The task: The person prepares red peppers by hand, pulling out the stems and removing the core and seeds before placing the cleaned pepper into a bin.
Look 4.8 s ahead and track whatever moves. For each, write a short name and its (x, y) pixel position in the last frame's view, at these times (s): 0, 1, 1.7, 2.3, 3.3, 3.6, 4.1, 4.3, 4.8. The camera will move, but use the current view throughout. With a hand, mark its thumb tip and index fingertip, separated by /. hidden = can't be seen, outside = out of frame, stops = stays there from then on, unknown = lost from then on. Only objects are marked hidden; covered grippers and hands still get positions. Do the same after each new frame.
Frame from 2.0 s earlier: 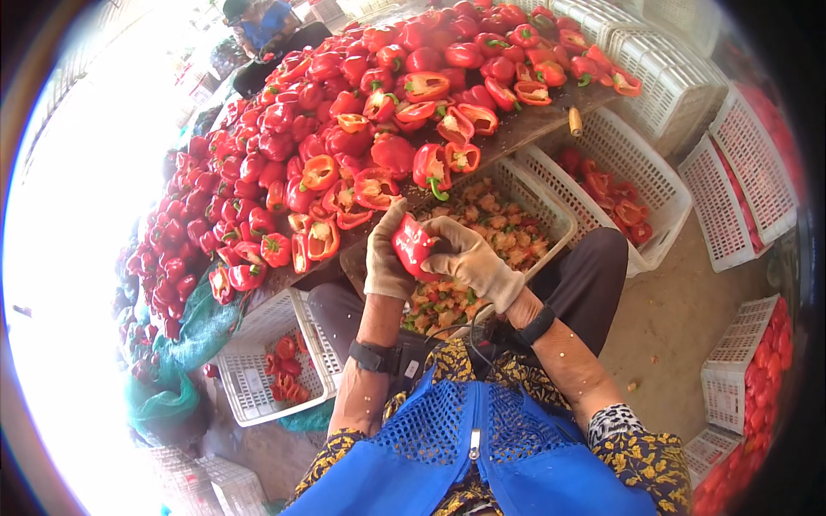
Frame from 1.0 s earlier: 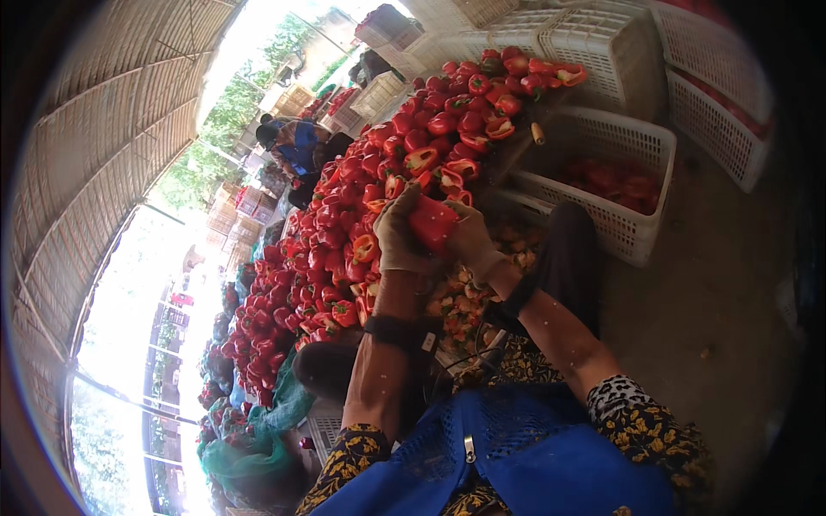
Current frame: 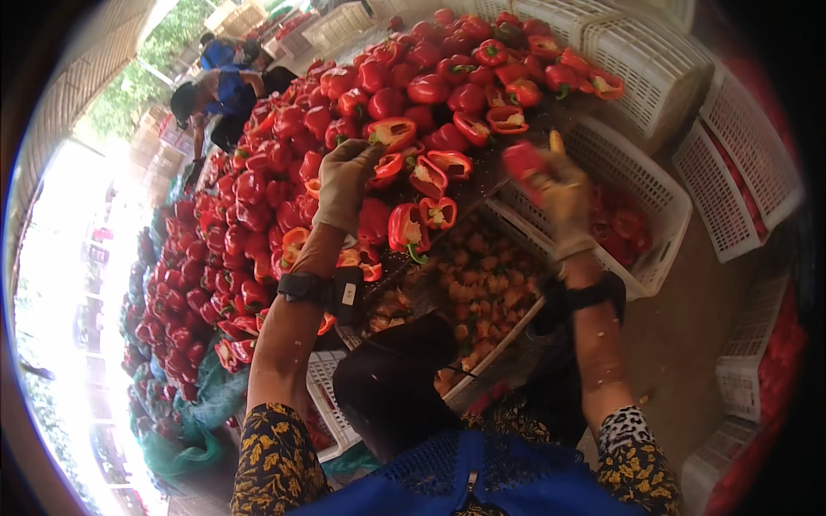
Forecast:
red pepper half with long stem: (407, 227) (393, 227) (454, 206) (413, 215) (428, 216) (549, 152) hidden hidden hidden
small red pepper half: (438, 213) (438, 213) (438, 213) (438, 213) (438, 213) (438, 213) (443, 215) (433, 218) (408, 222)
left hand: (383, 147)/(381, 148) (383, 204)/(399, 194) (449, 179)/(457, 170) (398, 195)/(415, 183) (390, 186)/(411, 195) (413, 195)/(412, 192) (392, 200)/(395, 196) (417, 201)/(415, 189) (404, 209)/(417, 180)
right hand: (530, 170)/(532, 160) (410, 248)/(401, 217) (451, 224)/(466, 186) (486, 196)/(472, 192) (440, 221)/(437, 198) (565, 159)/(563, 145) (465, 228)/(443, 207) (439, 235)/(434, 206) (416, 227)/(412, 213)

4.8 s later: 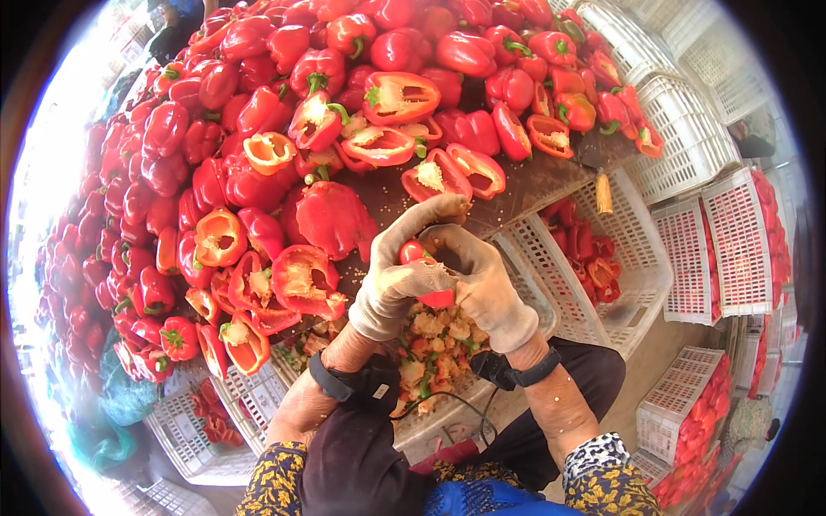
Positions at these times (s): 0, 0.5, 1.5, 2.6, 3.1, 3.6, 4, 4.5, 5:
small red pepper half: (427, 272) (433, 251) (451, 259) hidden hidden hidden hidden hidden hidden
red pepper half: (435, 179) (435, 179) (435, 179) (435, 179) (431, 216) (455, 291) (449, 348) (387, 420) (453, 303)
left hand: (439, 261)/(443, 193) (444, 228)/(442, 208) (450, 226)/(448, 219) (370, 187)/(372, 184) (395, 177)/(442, 201) (443, 189)/(479, 201) (416, 246)/(413, 252) (314, 316)/(381, 387) (402, 239)/(410, 244)
right hand: (426, 269)/(423, 242) (440, 228)/(440, 219) (442, 240)/(442, 234) (485, 206)/(496, 177) (424, 246)/(439, 184) (463, 304)/(471, 261) (452, 360)/(454, 340) (482, 405)/(496, 352) (495, 292)/(473, 268)

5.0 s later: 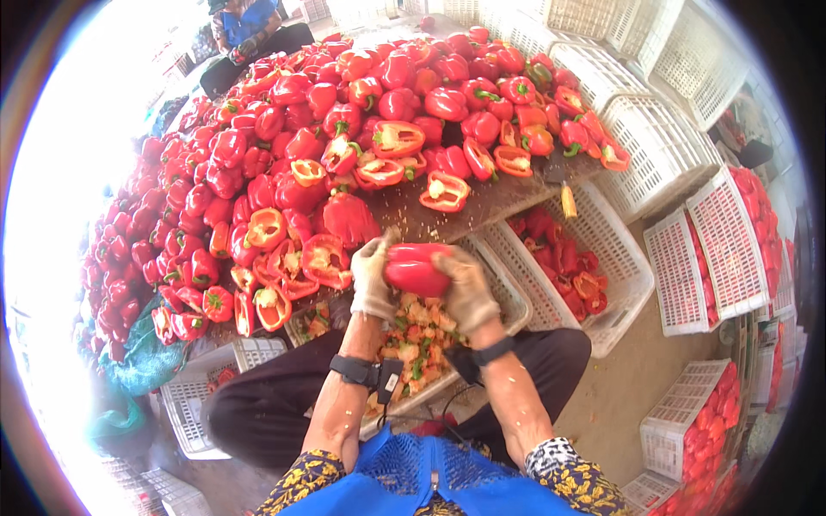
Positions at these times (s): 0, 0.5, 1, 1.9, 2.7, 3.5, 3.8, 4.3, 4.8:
red pepper half: (445, 192) (437, 191) (403, 260) (380, 261) hidden hidden hidden hidden hidden
red pepper half: (379, 172) (379, 172) (379, 172) (379, 172) (381, 172) (391, 292) (386, 292) (349, 302) (536, 233)
left hand: (389, 230)/(396, 236) (454, 212)/(449, 197) (382, 245)/(392, 235) (347, 239)/(366, 238) (386, 189)/(383, 168) (388, 240)/(385, 244) (379, 240)/(378, 241) (312, 244)/(335, 271) (349, 212)/(324, 194)
right hand: (445, 255)/(434, 245) (507, 236)/(517, 216) (416, 283)/(412, 248) (416, 283)/(422, 284) (534, 225)/(538, 204) (405, 309)/(393, 276) (396, 302)/(389, 280) (415, 284)/(421, 265) (531, 246)/(539, 229)

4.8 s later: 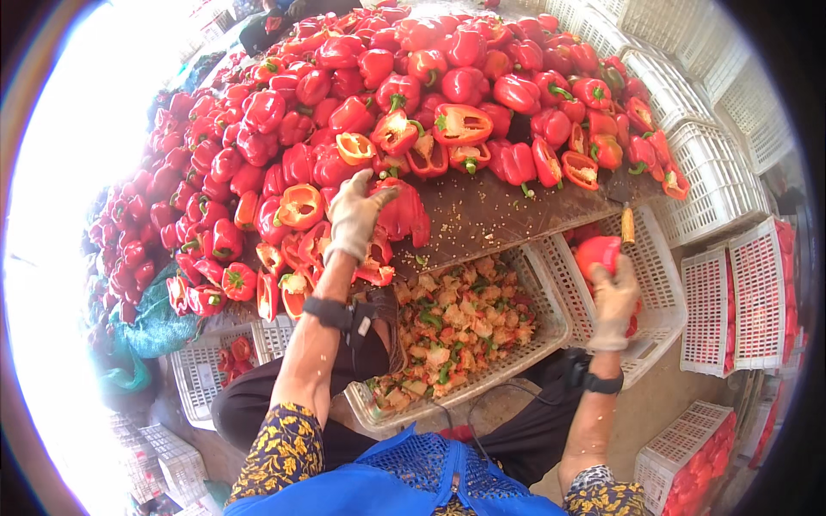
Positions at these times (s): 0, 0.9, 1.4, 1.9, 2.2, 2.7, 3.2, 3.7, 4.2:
large split red pepper: (401, 212) (443, 247) (438, 251) (441, 255) (457, 239) (433, 231) (416, 253) (409, 252) (415, 272)
pepper core with stem and red flesh: hidden hidden hidden hidden hidden hidden (484, 242) (501, 258) (497, 256)
left hand: (397, 199)/(370, 174) (439, 278)/(457, 248) (434, 256)/(440, 222) (429, 266)/(410, 241) (409, 252)/(410, 241) (440, 233)/(442, 229) (428, 252)/(425, 252) (380, 245)/(406, 234) (414, 238)/(416, 231)
right hand: (589, 269)/(600, 252) (468, 248)/(464, 234) (455, 250)/(446, 205) (477, 265)/(455, 252) (470, 272)/(471, 247) (456, 266)/(470, 241) (491, 228)/(486, 229) (529, 245)/(503, 246) (499, 244)/(497, 242)

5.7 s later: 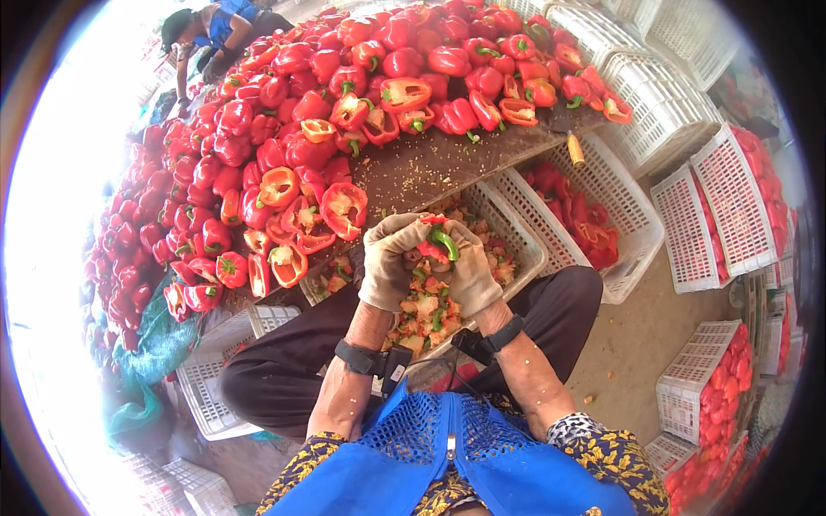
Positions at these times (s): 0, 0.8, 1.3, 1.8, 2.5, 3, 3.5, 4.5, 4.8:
pepper core with stem and red flesh: (438, 241) (432, 271) (425, 266) (433, 259) (433, 277) (422, 257) hidden hidden hidden
left hand: (420, 226)/(423, 219) (398, 246)/(405, 255) (418, 270)/(416, 248) (403, 265)/(410, 244) (432, 268)/(435, 254) (414, 262)/(408, 242) (464, 236)/(458, 216) (353, 239)/(335, 211) (360, 231)/(339, 201)
right hand: (449, 224)/(432, 231) (440, 249)/(431, 261) (440, 246)/(425, 257) (435, 261)/(420, 261) (436, 260)/(437, 259) (470, 225)/(463, 244) (434, 260)/(432, 243) (352, 204)/(359, 204) (342, 200)/(354, 193)

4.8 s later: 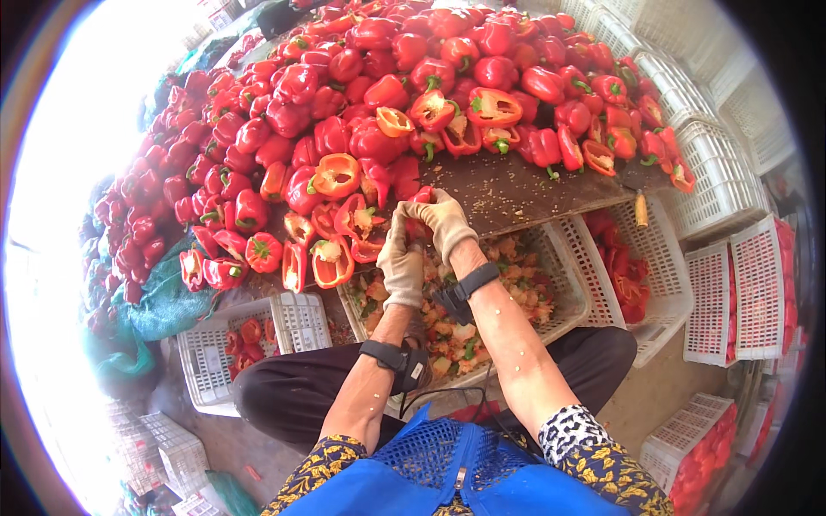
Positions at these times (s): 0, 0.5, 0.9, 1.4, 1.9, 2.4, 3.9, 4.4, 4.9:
wide red pepper half: (419, 210) (480, 233) (501, 238) (525, 255) (489, 256) (524, 211) hidden hidden hidden
red pepper piece: (405, 177) (405, 177) (405, 177) (405, 177) (405, 177) (405, 177) (405, 177) (406, 171) (464, 221)
pepper core with stem and red flesh: hidden hidden hidden hidden (528, 237) (521, 269) hidden hidden hidden
left hand: (414, 244)/(399, 207) (486, 276)/(454, 198) (509, 281)/(503, 222) (505, 262)/(493, 221) (465, 233)/(489, 232) (518, 192)/(508, 170) (559, 229)/(532, 195) (345, 195)/(330, 187) (441, 219)/(436, 201)
right hand: (401, 206)/(413, 200) (482, 235)/(472, 217) (492, 240)/(494, 225) (526, 230)/(520, 226) (534, 227)/(534, 225) (545, 248)/(522, 249) (490, 274)/(485, 263) (399, 193)/(400, 172) (467, 231)/(454, 221)

